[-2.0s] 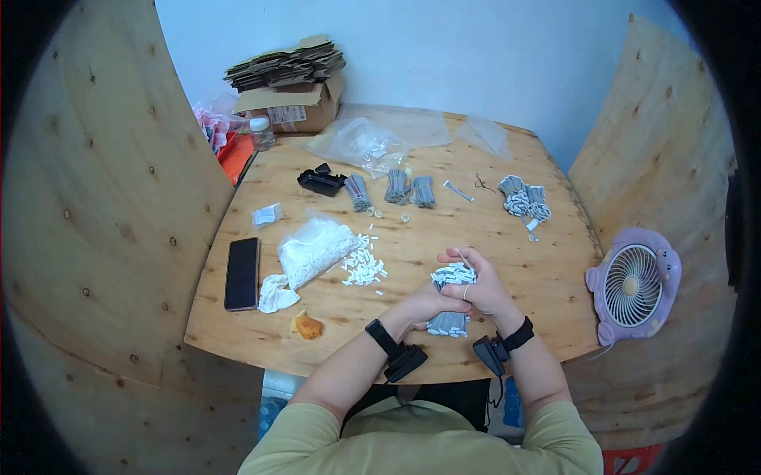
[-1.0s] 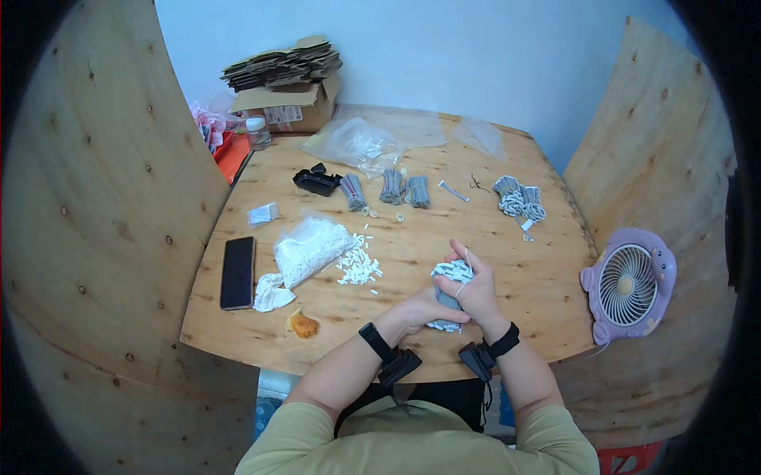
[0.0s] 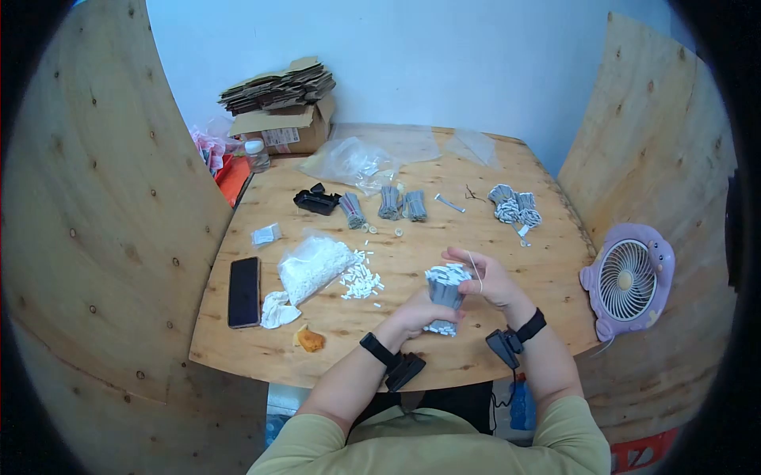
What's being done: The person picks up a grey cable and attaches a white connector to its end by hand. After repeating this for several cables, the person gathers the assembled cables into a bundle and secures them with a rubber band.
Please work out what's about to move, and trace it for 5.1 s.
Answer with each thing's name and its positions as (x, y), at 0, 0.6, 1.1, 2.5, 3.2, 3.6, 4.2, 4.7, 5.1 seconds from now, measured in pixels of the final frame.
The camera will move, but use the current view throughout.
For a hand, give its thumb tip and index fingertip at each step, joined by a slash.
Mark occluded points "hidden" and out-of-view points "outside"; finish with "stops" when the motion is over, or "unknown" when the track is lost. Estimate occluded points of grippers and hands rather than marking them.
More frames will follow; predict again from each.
bundle of grey cables with white connectors: (445, 298) (463, 314) (428, 278) (468, 296) (500, 243) (549, 200) (543, 206) stops
pale rubber band: (477, 272) (446, 287) (449, 297) hidden hidden hidden hidden hidden hidden
bundle of bare grey cables: (415, 205) (415, 205) (415, 205) (415, 205) (415, 205) (415, 205) (415, 205) (429, 205) (453, 262)
left hand: (458, 316)/(461, 298) (459, 325)/(452, 314) (442, 293)/(439, 279) (453, 300)/(455, 281) (445, 281)/(442, 271) (452, 284)/(450, 277) (432, 274)/(432, 272) (420, 267)/(420, 265) (434, 271)/(432, 264)
right hand: (458, 287)/(451, 252) (443, 286)/(438, 266) (475, 316)/(472, 315) (474, 270)/(470, 274) (509, 235)/(497, 238) (547, 202)/(549, 204) (426, 196)/(437, 200) (435, 200)/(427, 204) (459, 264)/(441, 255)

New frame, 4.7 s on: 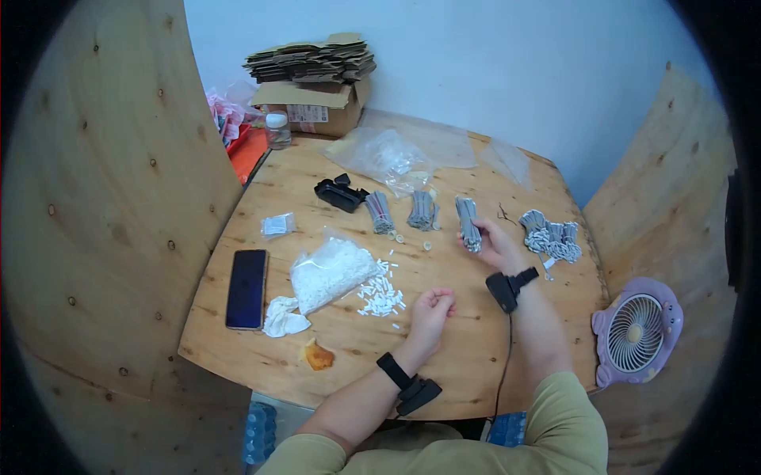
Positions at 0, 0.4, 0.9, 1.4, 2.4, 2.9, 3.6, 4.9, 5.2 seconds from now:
bundle of bare grey cables: (468, 224) (492, 299) (491, 305) (487, 304) (476, 323) (495, 306) (497, 320) (496, 313) (496, 306)
yellow rubber band: hidden hidden (482, 312) (482, 317) (437, 296) (424, 268) (407, 234) stops
clear bag of white connectors: (329, 272) (329, 272) (329, 272) (329, 272) (329, 272) (329, 272) (329, 272) (344, 266) (345, 269)
left hand: (451, 295)/(451, 292) (470, 305)/(469, 297) (482, 317)/(482, 311) (476, 316)/(472, 315) (440, 282)/(443, 289) (450, 242)/(450, 247) (460, 290)/(449, 278) (335, 306)/(347, 239) (334, 296)/(345, 251)
right hand: (476, 221)/(466, 222) (498, 303)/(479, 287) (503, 300)/(480, 305) (476, 324)/(472, 300) (482, 343)/(483, 295) (499, 316)/(500, 286) (492, 333)/(498, 289) (500, 300)/(502, 290) (443, 304)/(437, 294)

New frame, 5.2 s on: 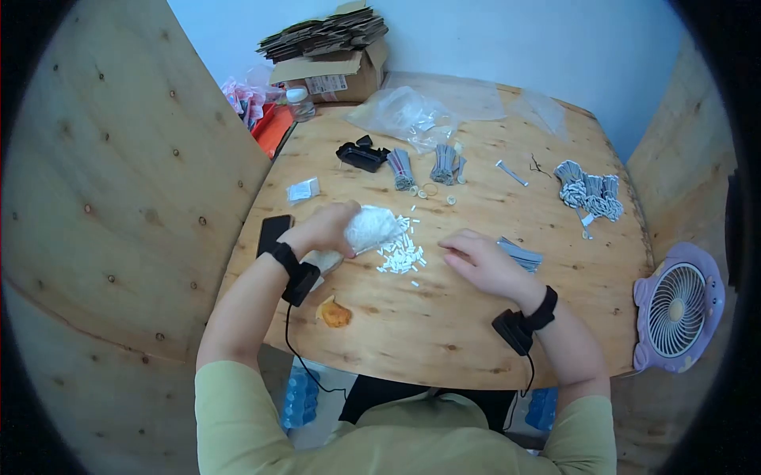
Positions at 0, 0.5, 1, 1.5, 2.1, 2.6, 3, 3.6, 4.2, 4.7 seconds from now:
clear bag of white connectors: (366, 228) (371, 234) (372, 233) (373, 233) (366, 228) (343, 228) stops
left hand: (350, 253)/(360, 208) (361, 260)/(371, 211) (359, 251)/(368, 218) (361, 251)/(366, 218) (352, 246)/(359, 215) (415, 256)/(413, 231) (446, 238)/(450, 239) (427, 243)/(426, 242) (431, 271)/(425, 266) (320, 311)/(316, 301)
right hand: (453, 258)/(447, 247) (390, 253)/(377, 225) (386, 254)/(378, 223) (389, 258)/(385, 231) (402, 237)/(400, 224) (484, 245)/(478, 238) (510, 275)/(510, 266) (510, 270)/(511, 265) (514, 266)/(513, 262) (493, 284)/(489, 280)

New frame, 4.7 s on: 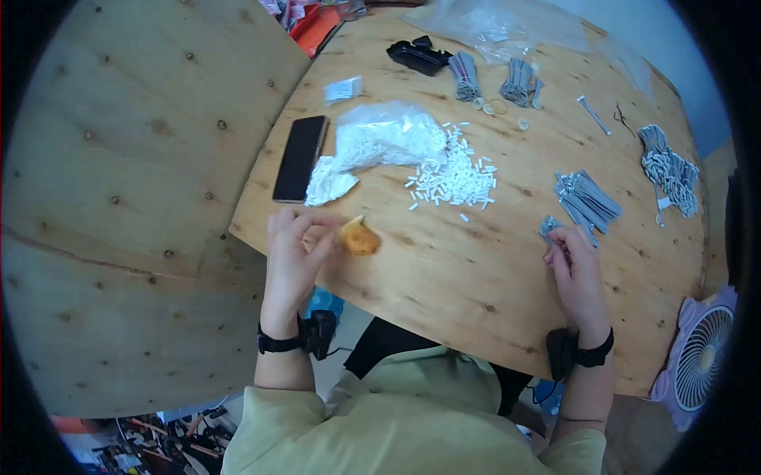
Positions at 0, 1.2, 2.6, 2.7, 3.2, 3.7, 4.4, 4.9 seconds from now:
orange-brown piece of food: (359, 237) (533, 471) hidden hidden hidden hidden hidden hidden
small white connector: hidden hidden (470, 210) (469, 209) hidden hidden (543, 249) (544, 253)
left hand: (337, 238)/(333, 225) outside (478, 179)/(477, 185) (467, 202)/(469, 197) (480, 219)/(478, 210) (545, 235)/(550, 231) (545, 242)/(547, 247) (545, 242)/(546, 249)
right hand: (559, 247)/(556, 240) (558, 252)/(554, 242) (560, 247)/(563, 243) (560, 246)/(563, 243) (561, 245)/(560, 245) (570, 250)/(568, 249) (558, 259)/(558, 258) (557, 260)/(557, 259)

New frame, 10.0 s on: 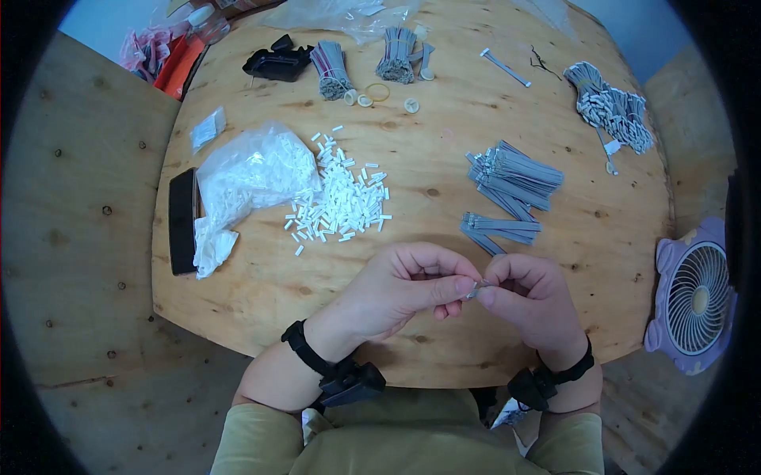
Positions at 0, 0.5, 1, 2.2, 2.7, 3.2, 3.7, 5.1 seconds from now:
small white connector: (471, 291) (472, 281) (472, 274) (464, 276) (460, 285) (462, 282) (463, 282) (473, 276)
left hand: (462, 284)/(475, 276) (461, 288)/(473, 269) (460, 279)/(470, 267) (460, 278)/(464, 268) (460, 268)/(466, 273) (458, 263)/(467, 269) (462, 269)/(469, 267) (464, 277)/(473, 267)
right hand: (485, 295)/(485, 292) (484, 288)/(485, 287) (483, 284)/(478, 281) (482, 286)/(481, 280) (481, 284)/(480, 281) (483, 280)/(483, 279) (481, 280)/(481, 277) (487, 283)/(488, 281)

